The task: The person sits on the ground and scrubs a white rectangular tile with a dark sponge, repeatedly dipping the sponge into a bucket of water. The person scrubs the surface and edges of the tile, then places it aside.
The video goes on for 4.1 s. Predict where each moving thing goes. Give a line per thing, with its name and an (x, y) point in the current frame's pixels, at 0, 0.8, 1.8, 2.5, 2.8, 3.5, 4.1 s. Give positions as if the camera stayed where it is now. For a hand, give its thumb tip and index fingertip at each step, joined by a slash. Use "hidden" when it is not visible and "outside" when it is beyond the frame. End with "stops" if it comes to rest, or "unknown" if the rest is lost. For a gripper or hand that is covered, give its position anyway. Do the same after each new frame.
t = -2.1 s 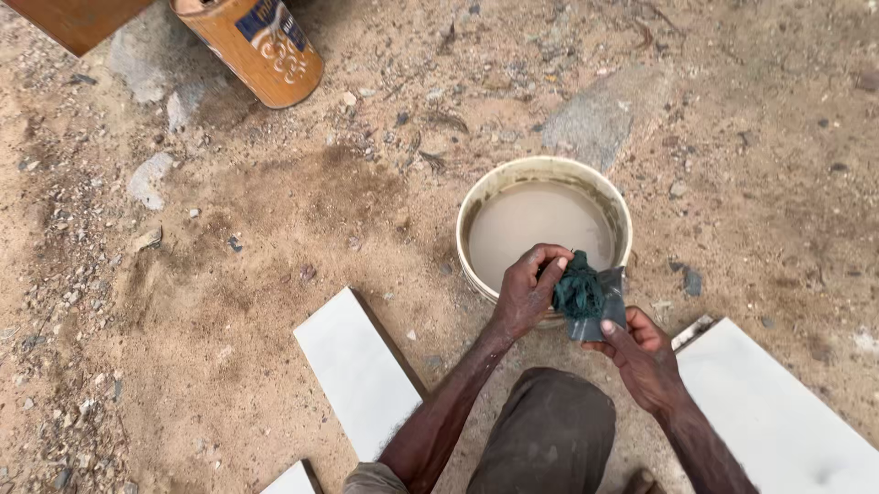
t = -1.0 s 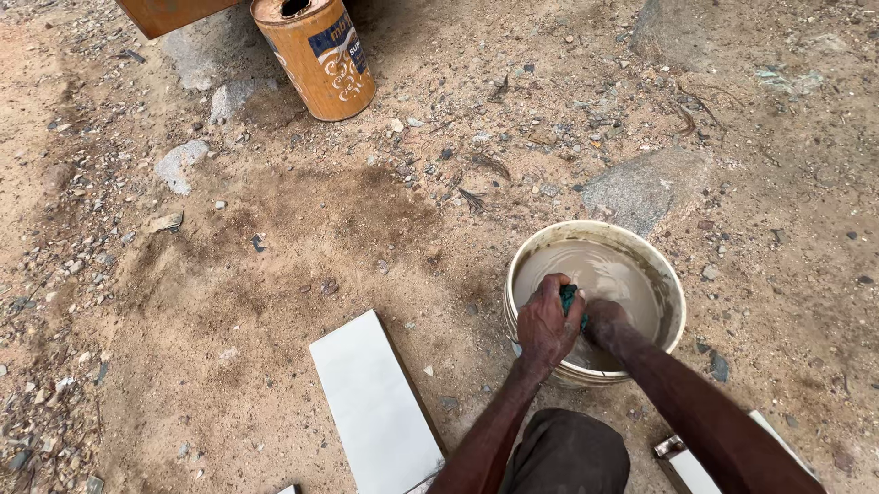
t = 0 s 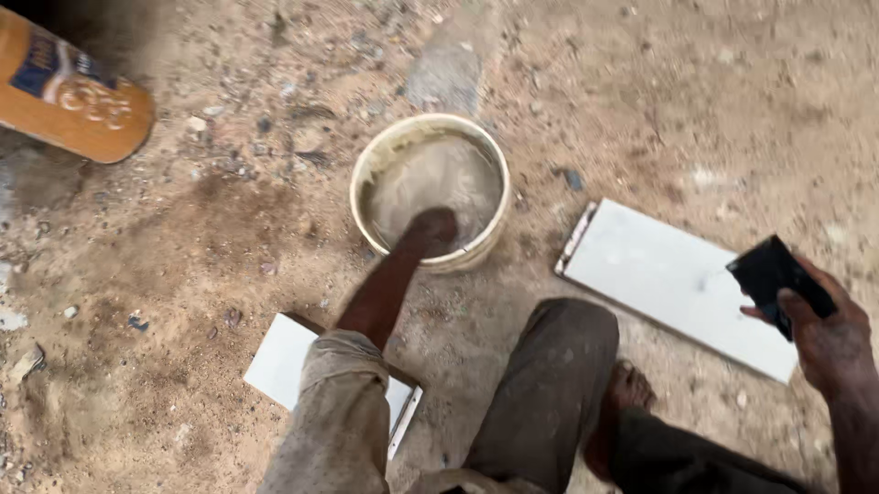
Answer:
dark green rag: hidden (596, 282) hidden (565, 240) (582, 254) (632, 297) (665, 291)
black sandpaper sheet: (779, 281) (785, 425) (776, 490) (752, 446) (746, 452) (786, 433) (768, 321)
left hand: (457, 226)/(453, 207) (604, 303)/(600, 262) unknown
right hand: (770, 284)/(783, 252) (778, 436)/(776, 419) outside/(796, 484) (748, 461)/(752, 447) (740, 456)/(750, 444) (756, 427)/(796, 426) (721, 307)/(771, 322)

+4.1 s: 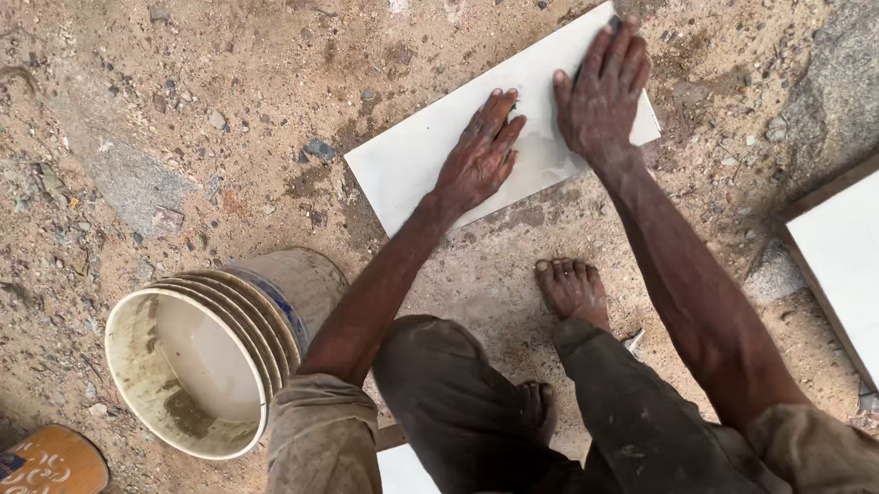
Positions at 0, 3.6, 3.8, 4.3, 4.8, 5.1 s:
black sandpaper sheet: (613, 30) hidden (625, 128) (610, 100) (595, 73) (579, 46)
right hand: (557, 74)/(620, 20) (564, 55)/(600, 26) (580, 88)/(632, 36) unknown

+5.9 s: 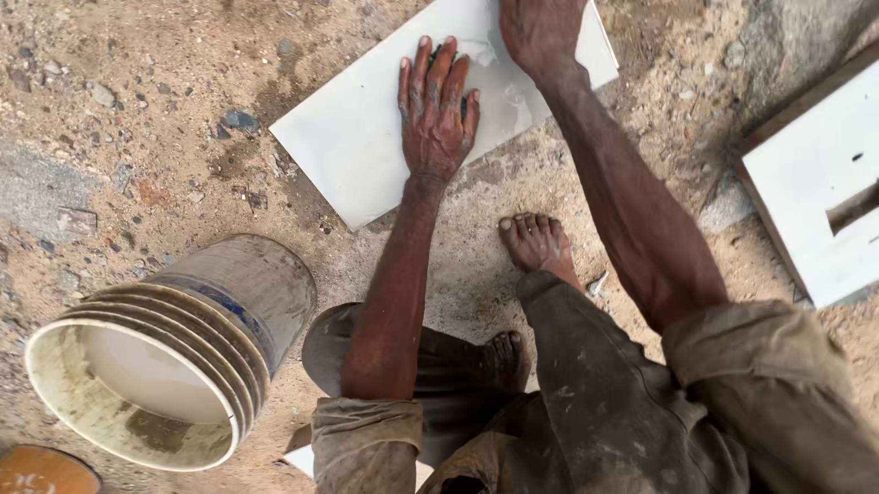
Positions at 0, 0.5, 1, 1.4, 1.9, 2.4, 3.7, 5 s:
dark green rag: (437, 60) (411, 70) hidden hidden hidden hidden hidden hidden
black sandpaper sheet: hidden hidden hidden (428, 7) (432, 8) outside (343, 82) (305, 117)
left hand: (478, 82)/(469, 43) (433, 37)/(417, 6) (494, 112)/(482, 80) (510, 98)/(504, 63) (518, 83)/(512, 53) (511, 97)/(503, 74) (517, 84)/(508, 46) (516, 85)/(494, 42)

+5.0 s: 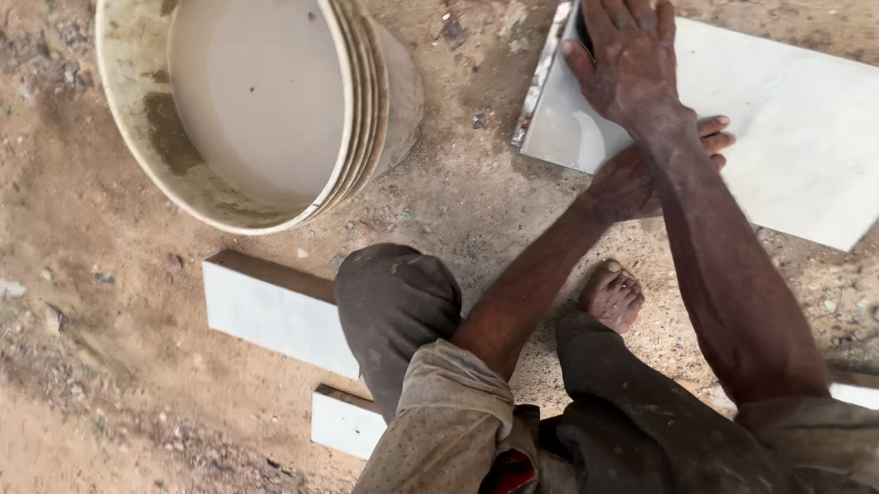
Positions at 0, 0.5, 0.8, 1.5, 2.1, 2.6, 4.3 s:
black sandpaper sheet: (584, 30) (830, 94) (806, 91) (634, 39) (775, 79) outside hidden
left hand: (721, 183)/(753, 140) (686, 182)/(701, 164) (684, 177)/(704, 149) (729, 174)/(760, 145) (693, 178)/(709, 154) (709, 168)/(736, 147) (513, 89)/(526, 52)
right hand: (565, 40)/outside (794, 84)/(868, 28) (761, 85)/(837, 14) (596, 43)/(616, 7) (770, 97)/(846, 36) (811, 69)/(874, 39) (595, 139)/(554, 103)

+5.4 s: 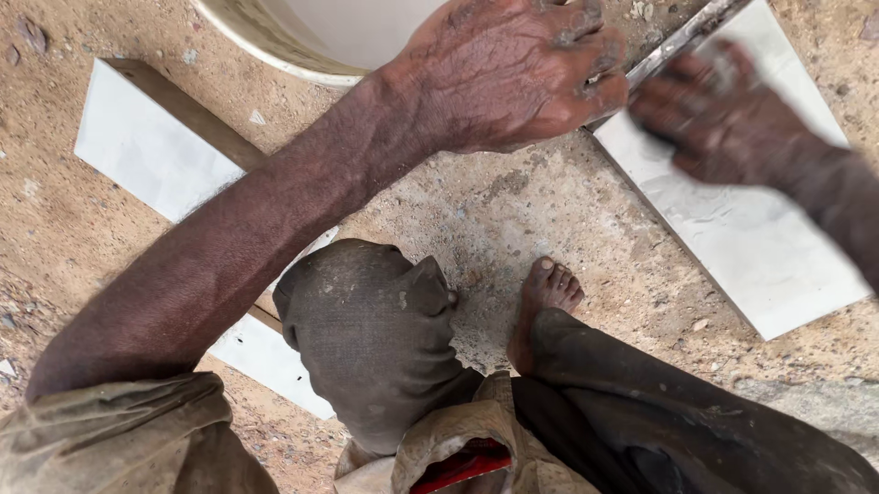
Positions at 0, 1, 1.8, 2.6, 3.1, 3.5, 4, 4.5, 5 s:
black sandpaper sheet: (654, 134) (679, 126) (628, 171) (740, 79) (755, 70) (676, 132) (701, 122) (726, 112) (769, 81)
left hand: (566, 91)/(603, 75) (561, 84)/(603, 68) (566, 69)/(618, 54) (564, 90)/(611, 73) (561, 91)/(604, 71) (566, 98)/(609, 76) (589, 92)/(639, 78) (581, 97)/(630, 86) (590, 106)/(631, 84)
right hand: (668, 156)/(629, 111) (690, 143)/(664, 89) (636, 194)/(598, 148) (724, 117)/(680, 79) (757, 113)/(716, 74) (699, 155)/(658, 113) (693, 169)/(639, 138) (726, 150)/(679, 121) (764, 101)/(719, 78)

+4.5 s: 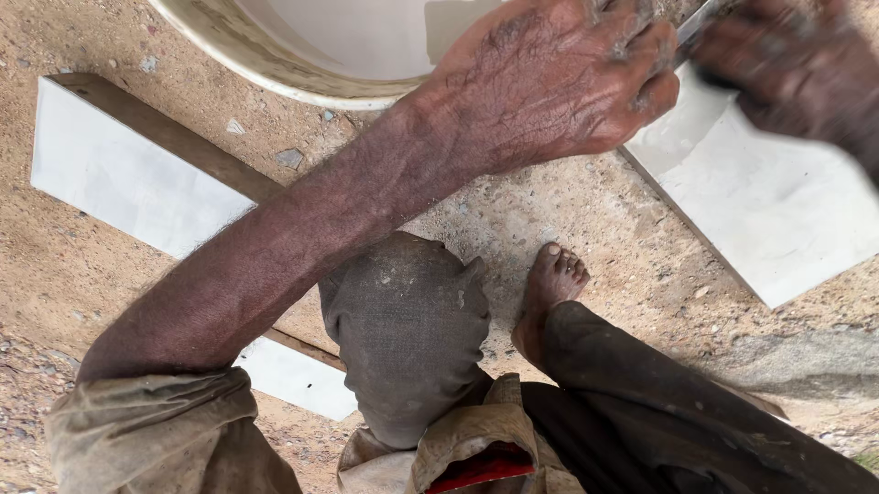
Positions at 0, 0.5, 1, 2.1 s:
black sandpaper sheet: (717, 75) (761, 42) (760, 48) (635, 164)
left hand: (587, 78)/(639, 64) (597, 87)/(640, 62) (601, 95)/(644, 70) (594, 81)/(643, 62)
right hand: (717, 114)/(670, 88) (756, 62)/(712, 42) (744, 79)/(705, 43) (666, 172)/(628, 135)

